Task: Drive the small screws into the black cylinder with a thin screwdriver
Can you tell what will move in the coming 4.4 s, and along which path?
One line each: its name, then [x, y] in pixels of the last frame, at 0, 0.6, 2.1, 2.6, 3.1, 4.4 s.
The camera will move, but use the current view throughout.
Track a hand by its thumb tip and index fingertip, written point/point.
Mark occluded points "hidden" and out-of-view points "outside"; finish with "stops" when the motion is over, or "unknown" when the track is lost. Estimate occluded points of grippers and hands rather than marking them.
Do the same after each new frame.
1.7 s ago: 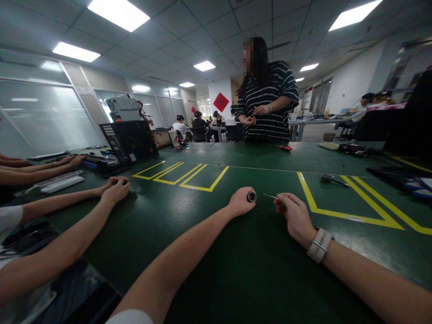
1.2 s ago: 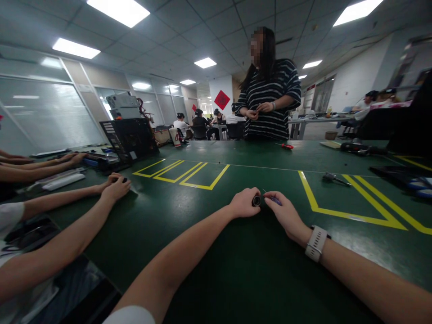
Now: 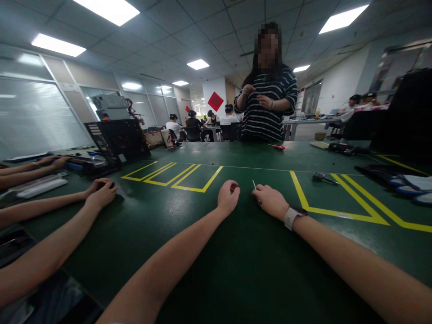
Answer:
black cylinder with silver rim: [259, 199] [268, 191] hidden [317, 188] [312, 191] [312, 191]
black cylinder with silver rim: [319, 177] [319, 177] hidden [319, 178] [310, 169] [242, 214]
thin purple-handled screwdriver: [255, 187] hidden hidden hidden [321, 167] [276, 222]
left hand: [237, 187]/[239, 186] [238, 187]/[239, 187] [240, 188]/[241, 189] [240, 188]/[241, 189] [252, 193]/[251, 193] [254, 218]/[247, 215]
right hand: [259, 199]/[252, 197] [262, 191]/[263, 189] [311, 178]/[312, 179] [319, 181]/[321, 178] [312, 174]/[313, 172] [262, 216]/[265, 231]

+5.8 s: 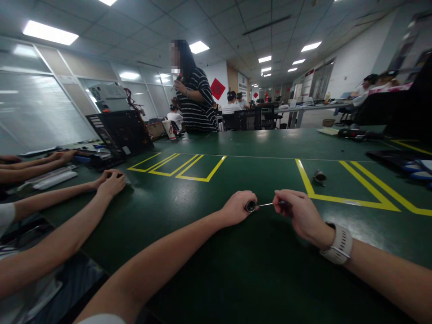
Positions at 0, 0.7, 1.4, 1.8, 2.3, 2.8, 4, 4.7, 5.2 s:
left hand: [259, 209]/[255, 208] [257, 209]/[254, 207] [259, 209]/[254, 207] [263, 215]/[257, 211] [261, 218]/[257, 213] [258, 207]/[253, 203] [256, 204]/[251, 202] stops

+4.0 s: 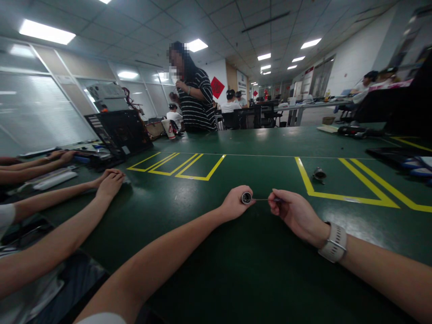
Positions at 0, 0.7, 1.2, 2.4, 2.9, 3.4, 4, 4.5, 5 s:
black cylinder with silver rim: [246, 198] [246, 199] [248, 204] [248, 199] [237, 186] [234, 185] [234, 185] [234, 185] [244, 192]
thin purple-handled screwdriver: [273, 199] [276, 199] [273, 201] [280, 200] [269, 202] [267, 202] [265, 202] [260, 205] [281, 191]
left hand: [255, 202]/[250, 200] [254, 203]/[251, 202] [253, 205]/[253, 205] [255, 203]/[251, 201] [248, 186]/[237, 184] [247, 184]/[235, 183] [245, 184]/[235, 184] [244, 184]/[235, 183] [251, 196]/[248, 190]
right hand: [272, 189]/[271, 199] [275, 188]/[275, 198] [271, 192]/[271, 204] [276, 189]/[278, 201] [264, 205]/[259, 201] [261, 205]/[257, 201] [259, 203]/[254, 201] [254, 207]/[249, 204] [281, 181]/[278, 191]

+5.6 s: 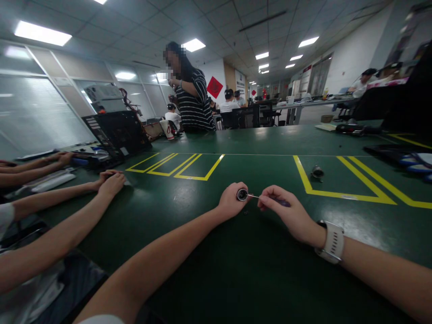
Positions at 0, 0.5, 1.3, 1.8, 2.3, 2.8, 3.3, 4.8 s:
thin purple-handled screwdriver: [272, 201] [265, 197] [264, 197] [264, 196] [265, 196] [263, 197] [266, 198] [274, 203]
right hand: [261, 199]/[261, 202] [263, 195]/[261, 198] [263, 195]/[261, 197] [266, 193]/[263, 195] [266, 193]/[263, 196] [264, 195]/[261, 197] [265, 194]/[265, 199] [268, 194]/[271, 204]

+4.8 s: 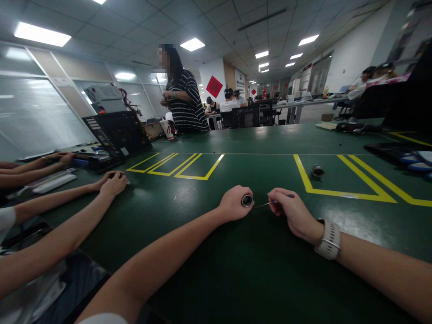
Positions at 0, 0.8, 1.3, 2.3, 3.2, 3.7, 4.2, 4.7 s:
black cylinder with silver rim: [246, 200] [246, 199] [247, 202] [244, 200] [246, 202] [252, 213] [259, 259] [253, 242]
thin purple-handled screwdriver: [274, 202] [275, 201] [276, 201] [271, 199] [281, 196] [280, 194] [274, 196] [274, 194]
left hand: [253, 204]/[251, 201] [251, 204]/[251, 200] [252, 207]/[252, 203] [256, 207]/[253, 203] [255, 209]/[253, 205] [269, 222]/[260, 212] [278, 276]/[276, 270] [269, 264]/[266, 238]
right hand: [267, 194]/[271, 203] [270, 193]/[273, 202] [271, 193]/[274, 201] [266, 191]/[269, 201] [276, 188]/[281, 195] [275, 182]/[282, 193] [263, 187]/[271, 199] [257, 190]/[270, 202]

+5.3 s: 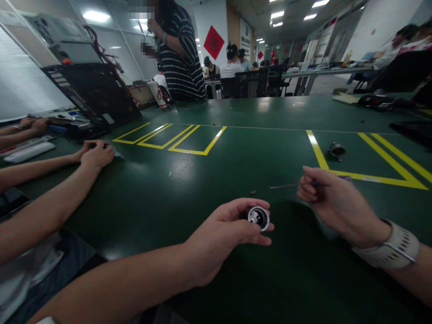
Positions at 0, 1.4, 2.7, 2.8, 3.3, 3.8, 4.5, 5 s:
black cylinder with silver rim: [257, 218] [256, 220] [253, 206] [254, 205] [265, 214] [264, 216] [255, 206] [251, 205]
thin purple-handled screwdriver: [309, 184] [335, 235] [313, 219] [313, 219] [312, 216] [317, 213] [308, 234] [320, 278]
small dark screw: [271, 187] [266, 228] [266, 229] [266, 229] hidden hidden [265, 228] [261, 212]
left hand: [266, 231]/[270, 209] [262, 233]/[272, 212] [261, 216]/[268, 199] [261, 213]/[265, 196] [272, 224]/[276, 205] [270, 225]/[274, 206] [259, 208]/[261, 195] [255, 210]/[259, 194]
right hand: [303, 167]/[312, 182] [295, 216]/[319, 248] [282, 209]/[298, 231] [282, 208]/[298, 230] [282, 206]/[298, 227] [288, 200]/[301, 222] [277, 224]/[295, 243] [292, 262]/[301, 283]

